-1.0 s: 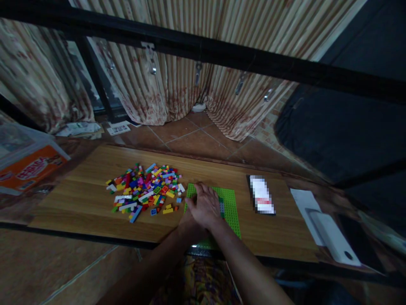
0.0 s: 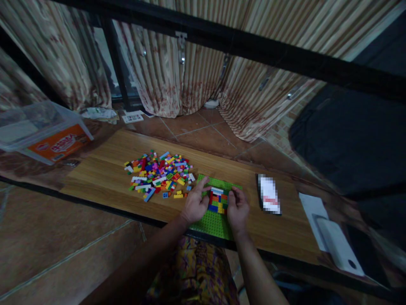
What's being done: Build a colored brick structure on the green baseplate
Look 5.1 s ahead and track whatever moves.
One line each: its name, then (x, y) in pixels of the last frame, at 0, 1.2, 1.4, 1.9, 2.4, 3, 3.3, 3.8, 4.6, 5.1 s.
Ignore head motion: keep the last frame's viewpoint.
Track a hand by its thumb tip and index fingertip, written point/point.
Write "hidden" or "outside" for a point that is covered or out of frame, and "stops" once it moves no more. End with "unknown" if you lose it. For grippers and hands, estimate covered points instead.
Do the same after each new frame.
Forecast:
left hand: (206, 197)/(208, 177) (205, 195)/(211, 188) (206, 195)/(213, 190) (214, 198)/(213, 190) (215, 201)/(213, 190) (215, 201)/(213, 190) (217, 204)/(214, 189) (217, 203)/(214, 189) (218, 212)/(225, 203) (217, 214)/(222, 201)
right hand: (233, 194)/(232, 189) (230, 194)/(227, 191) (231, 194)/(227, 191) (230, 194)/(227, 191) (231, 194)/(227, 191) (230, 194)/(226, 191) (230, 194)/(226, 191) (230, 194)/(226, 190) (231, 193)/(226, 189) (227, 194)/(223, 190)

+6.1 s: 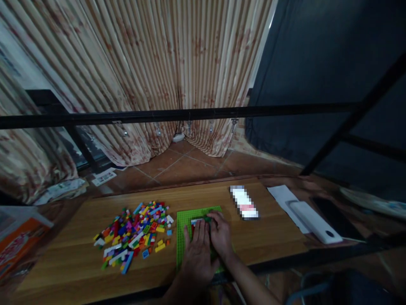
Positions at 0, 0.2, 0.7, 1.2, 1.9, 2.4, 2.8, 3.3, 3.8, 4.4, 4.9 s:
light blue square brick: (145, 253) (145, 253) (145, 253) (145, 253) (145, 253) (145, 253) (145, 253) (145, 253) hidden hidden (191, 220)
left hand: (216, 257)/(209, 226) (222, 251)/(212, 218) (219, 232)/(220, 215) (219, 237)/(219, 222) (220, 235)/(220, 216) (216, 232)/(219, 218) (187, 239)/(188, 226) (138, 270)/(139, 257) (150, 258)/(151, 250) (164, 244)/(164, 237) (189, 221)/(192, 215)
right hand: (213, 221)/(206, 217) (212, 211)/(207, 211) (186, 216)/(192, 206) (187, 212)/(194, 204) (198, 213)/(197, 215) (201, 231)/(200, 219) (201, 234)/(203, 218) (197, 237)/(199, 220) (198, 236)/(199, 221) (201, 232)/(201, 223) (202, 230)/(201, 223)

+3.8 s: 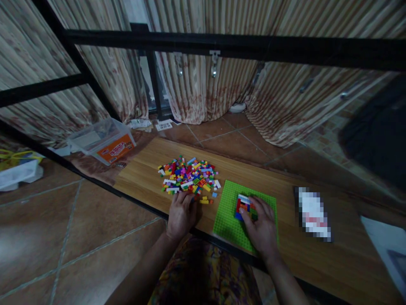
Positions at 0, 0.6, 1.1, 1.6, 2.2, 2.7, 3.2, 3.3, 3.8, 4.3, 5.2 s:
left hand: (195, 201)/(197, 197) (211, 199)/(211, 194) (238, 193)/(242, 190) (241, 192)/(245, 192) (239, 195)/(244, 192) (241, 197)/(245, 196) (240, 196)/(244, 197) (240, 196)/(244, 197) (241, 197)/(243, 198) (211, 208)/(216, 200) (183, 205)/(178, 195)
right hand: (243, 211)/(248, 198) (249, 210)/(250, 202) (251, 209)/(250, 201) (251, 209)/(250, 201) (252, 209)/(250, 202) (251, 210)/(250, 203) stops

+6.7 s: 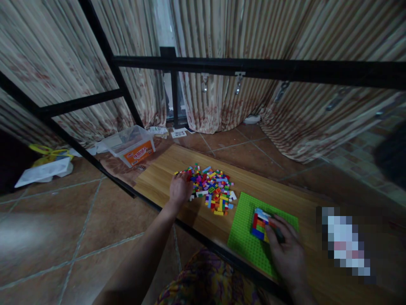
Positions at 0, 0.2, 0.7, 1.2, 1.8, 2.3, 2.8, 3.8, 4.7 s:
left hand: (190, 182)/(191, 176) (194, 182)/(195, 176) (202, 188)/(206, 183) (201, 186)/(203, 185) (216, 196)/(219, 191) (226, 195)/(227, 193) (253, 215)/(256, 218) (258, 211)/(258, 214) (257, 211)/(256, 212)

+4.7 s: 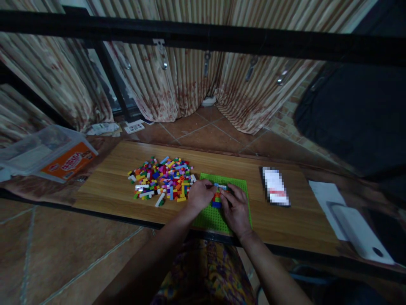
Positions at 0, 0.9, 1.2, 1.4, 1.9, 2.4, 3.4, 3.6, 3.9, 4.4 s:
small light blue brick: (192, 192) (192, 192) (192, 192) (192, 192) (192, 192) (194, 190) (215, 195) stops
left hand: (214, 188)/(214, 189) (223, 204)/(221, 190) (223, 203)/(221, 189) (223, 205)/(222, 190) (176, 214)/(181, 208) (174, 204)/(179, 202) stops
right hand: (223, 198)/(219, 191) (233, 195)/(229, 189) (232, 195)/(228, 190) (231, 196)/(228, 190) (207, 193)/(204, 187) (194, 191)/(191, 187) (216, 195)/(215, 194) (216, 194)/(215, 194) (216, 194)/(215, 194) (216, 193)/(218, 195)

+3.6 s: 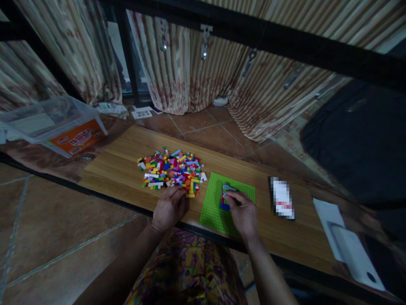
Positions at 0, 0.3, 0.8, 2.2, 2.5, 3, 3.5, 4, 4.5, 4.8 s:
narrow white brick: hidden hidden hidden (238, 183) (238, 188) (232, 188) (238, 188) (234, 192) stops
right hand: (227, 196)/(224, 195) (227, 195)/(225, 195) (226, 194)/(227, 197) (238, 184)/(235, 180) (242, 189)/(237, 188) (237, 188)/(232, 190) (243, 188)/(238, 187) (235, 198)/(234, 187) (232, 196)/(234, 195) (232, 200)/(233, 197)

